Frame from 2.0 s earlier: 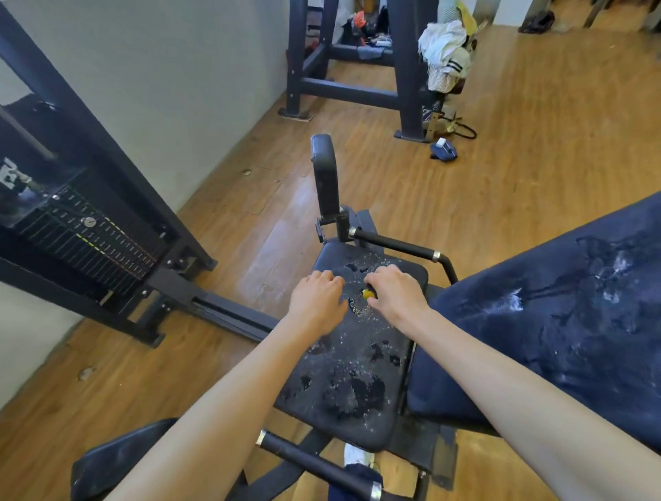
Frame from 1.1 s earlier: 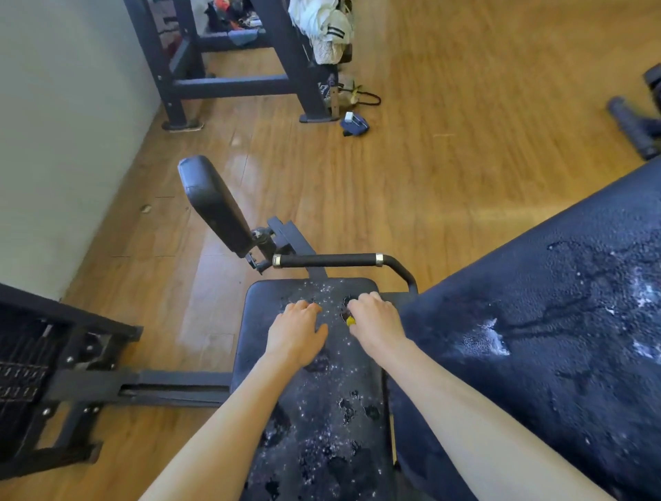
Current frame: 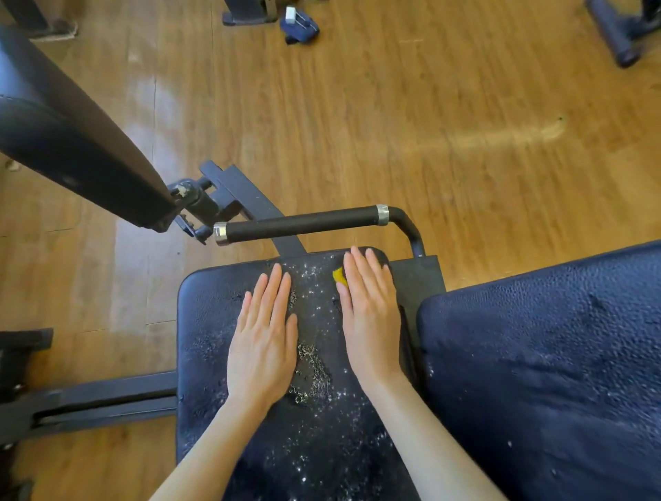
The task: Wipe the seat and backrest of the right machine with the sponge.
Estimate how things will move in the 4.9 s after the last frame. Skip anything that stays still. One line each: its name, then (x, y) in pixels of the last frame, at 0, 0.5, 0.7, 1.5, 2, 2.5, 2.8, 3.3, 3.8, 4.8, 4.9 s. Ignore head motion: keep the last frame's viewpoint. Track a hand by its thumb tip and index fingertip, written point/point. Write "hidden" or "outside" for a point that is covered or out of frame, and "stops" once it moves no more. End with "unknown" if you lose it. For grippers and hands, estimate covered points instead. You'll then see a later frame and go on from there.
yellow sponge with dark scouring pad: (343, 276) (341, 286) (343, 282) (367, 266) (363, 255) (358, 244) (342, 242) (328, 282) (312, 252) (310, 269) (314, 307)
left hand: (290, 313)/(285, 275) (289, 313)/(283, 275) (289, 313)/(283, 275) (289, 314)/(284, 275) (290, 314)/(286, 276) (290, 314)/(287, 274) (289, 313)/(287, 273) (288, 313)/(284, 274) (288, 311)/(282, 273) (257, 333)/(249, 294) (256, 334)/(248, 295)
right hand: (343, 283)/(351, 254) (342, 291)/(349, 265) (344, 289)/(353, 264) (366, 270)/(380, 249) unknown

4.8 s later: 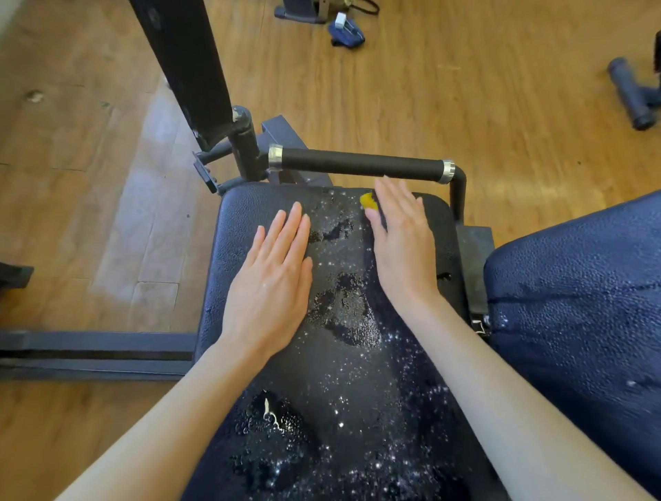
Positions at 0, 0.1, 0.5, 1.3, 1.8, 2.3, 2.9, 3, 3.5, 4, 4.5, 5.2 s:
yellow sponge with dark scouring pad: (372, 200) (372, 240) (384, 209) (331, 188) (333, 227) (347, 220) (295, 205) (332, 211) (298, 184) (290, 189) (287, 183) (277, 220)
left hand: (306, 256)/(301, 215) (305, 256)/(301, 215) (305, 257)/(301, 215) (302, 256)/(300, 214) (301, 257)/(299, 215) (302, 255)/(300, 213) (281, 272)/(269, 228) (281, 271)/(269, 227) (281, 271)/(272, 228) (280, 271)/(271, 229) (279, 271)/(265, 226) (270, 270)/(256, 228)
right hand: (371, 210)/(380, 182) (372, 251)/(379, 216) (383, 214)/(392, 188) (326, 193)/(329, 179) (332, 236)/(335, 211) (347, 225)/(354, 197) (294, 212)/(297, 184) (329, 212)/(334, 186) (298, 187)/(301, 170) (289, 194)/(289, 174) (286, 190)/(287, 174) (281, 230)/(281, 201)

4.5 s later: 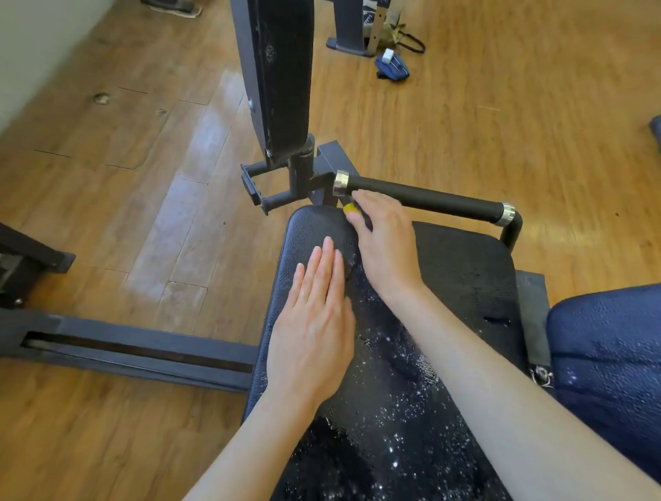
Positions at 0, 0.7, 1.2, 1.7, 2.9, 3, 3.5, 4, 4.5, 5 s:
yellow sponge with dark scouring pad: (354, 210) (341, 244) (348, 261) (333, 270) (300, 209) (311, 240) (278, 208) (275, 225) (273, 276) (268, 251)
left hand: (341, 295)/(331, 249) (331, 293)/(321, 250) (332, 291)/(321, 245) (317, 324)/(299, 276) (320, 324)/(300, 278) (321, 326)/(302, 280) (321, 322)/(302, 279) (322, 323)/(301, 278) (319, 344)/(298, 301) (313, 368)/(292, 321)
right hand: (353, 217)/(353, 202) (345, 255)/(346, 227) (349, 270)/(349, 238) (334, 282)/(341, 248) (300, 213)/(303, 194) (313, 242)/(315, 215) (266, 209)/(270, 203) (265, 226)/(260, 213) (253, 283)/(256, 273) (248, 257)/(256, 247)

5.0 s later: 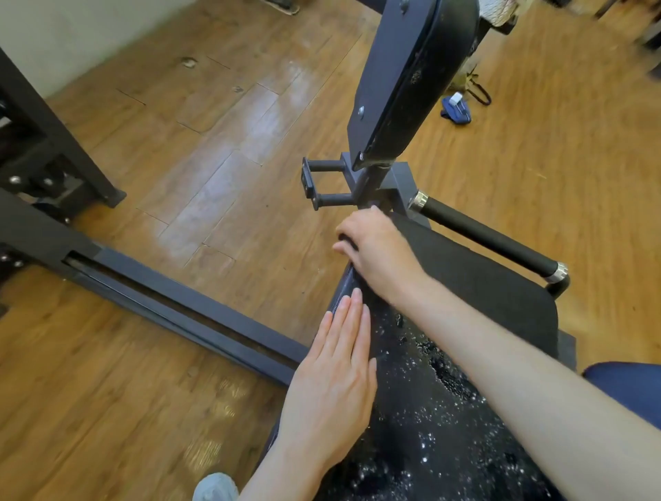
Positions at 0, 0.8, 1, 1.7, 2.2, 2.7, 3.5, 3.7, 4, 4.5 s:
yellow sponge with dark scouring pad: (348, 241) (367, 273) (362, 254) (337, 306) (339, 297) (368, 319) (404, 284) (391, 353) (405, 333) (421, 317)
left hand: (371, 353)/(356, 308) (368, 352)/(358, 306) (361, 367)/(353, 318) (350, 391)/(343, 342) (350, 389)/(345, 339) (358, 396)/(351, 345) (360, 395)/(358, 345) (360, 398)/(358, 346) (363, 397)/(359, 345) (390, 414)/(391, 362)
right hand: (332, 240)/(337, 234) (370, 275)/(365, 248) (362, 260)/(359, 239) (320, 307)/(323, 303) (335, 301)/(330, 283) (370, 327)/(367, 299) (403, 289)/(412, 267) (392, 363)/(399, 329) (404, 346)/(417, 316) (425, 325)/(439, 299)

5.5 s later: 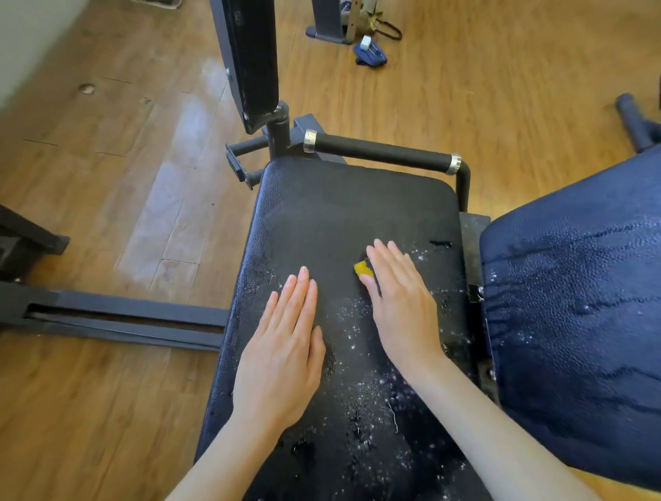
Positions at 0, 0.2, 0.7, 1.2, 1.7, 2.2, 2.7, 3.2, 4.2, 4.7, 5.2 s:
yellow sponge with dark scouring pad: (365, 269) (368, 254) (378, 277) (399, 239) (406, 292) (424, 238) (443, 286) (443, 282) (420, 323) (395, 280) (380, 338)
left hand: (315, 325)/(309, 282) (315, 323)/(311, 280) (359, 356)/(360, 311) (360, 355)/(360, 309) (359, 357)/(360, 311) (362, 354)/(362, 307) (361, 357)/(361, 310) (363, 356)/(363, 308) (356, 366)/(355, 320) (338, 385)/(332, 336) (336, 386)/(333, 337)
right hand: (366, 277)/(374, 253) (372, 262)/(379, 237) (387, 281)/(391, 256) (405, 251)/(408, 222) (411, 311)/(419, 273) (440, 266)/(427, 230) (441, 327)/(450, 284) (436, 318)/(452, 277) (413, 341)/(417, 310) (399, 295)/(401, 267) (385, 371)/(370, 335)

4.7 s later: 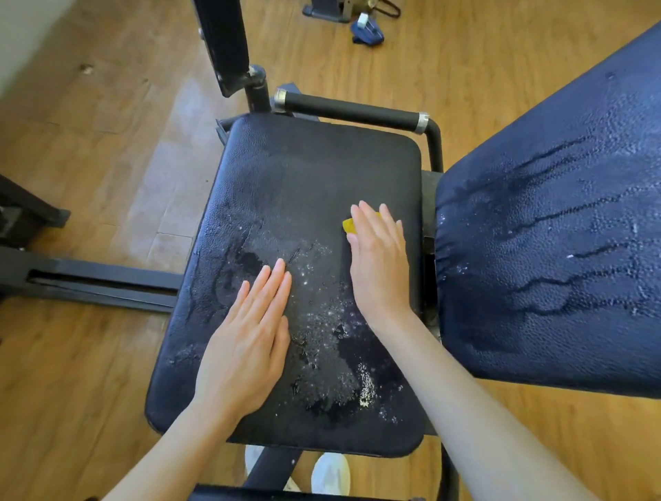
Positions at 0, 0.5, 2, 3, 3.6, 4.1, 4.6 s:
yellow sponge with dark scouring pad: (352, 226) (333, 277) (263, 241) (263, 237) (210, 229) (191, 240) (185, 252)
left hand: (287, 313)/(287, 273) (285, 314)/(288, 274) (257, 327)/(247, 285) (246, 329)/(233, 289) stops
right hand: (354, 240)/(358, 215) (338, 308)/(324, 273) (277, 250)/(262, 232) (268, 250)/(257, 232) (213, 234)/(209, 231) (188, 246)/(190, 248) (193, 259)/(180, 259)

